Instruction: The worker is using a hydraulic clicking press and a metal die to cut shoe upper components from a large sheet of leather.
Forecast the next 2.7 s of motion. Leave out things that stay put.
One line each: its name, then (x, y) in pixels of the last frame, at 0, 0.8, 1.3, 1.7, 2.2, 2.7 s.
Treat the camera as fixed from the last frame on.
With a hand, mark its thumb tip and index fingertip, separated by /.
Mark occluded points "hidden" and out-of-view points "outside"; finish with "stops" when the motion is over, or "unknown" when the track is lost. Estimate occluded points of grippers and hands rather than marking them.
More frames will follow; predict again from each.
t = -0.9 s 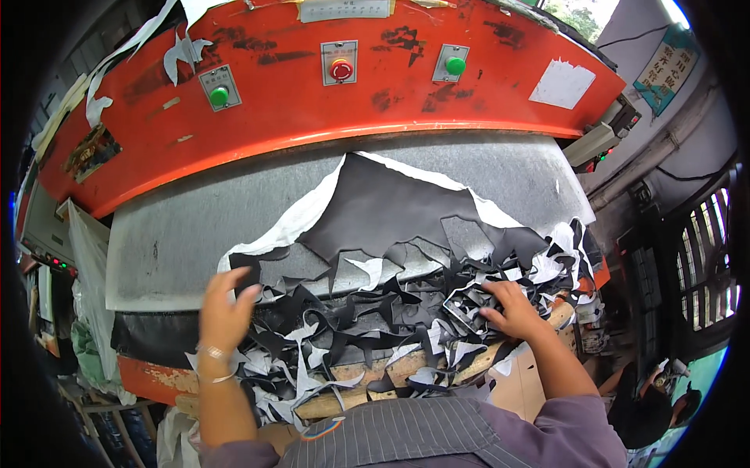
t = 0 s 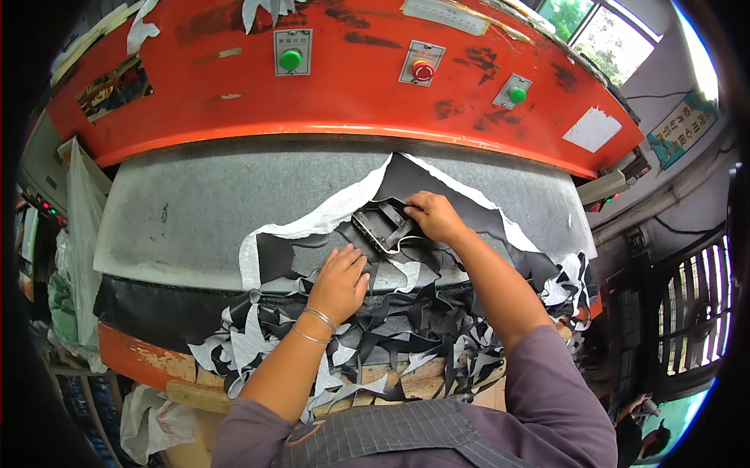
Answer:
left hand: (366, 277)/(365, 259) (356, 263)/(347, 239) (362, 271)/(359, 250) (362, 270)/(355, 244) stops
right hand: (407, 209)/(406, 205) (397, 210)/(393, 201) (405, 234)/(431, 202) (387, 253)/(410, 227) (397, 251)/(412, 226) (398, 251)/(414, 226)

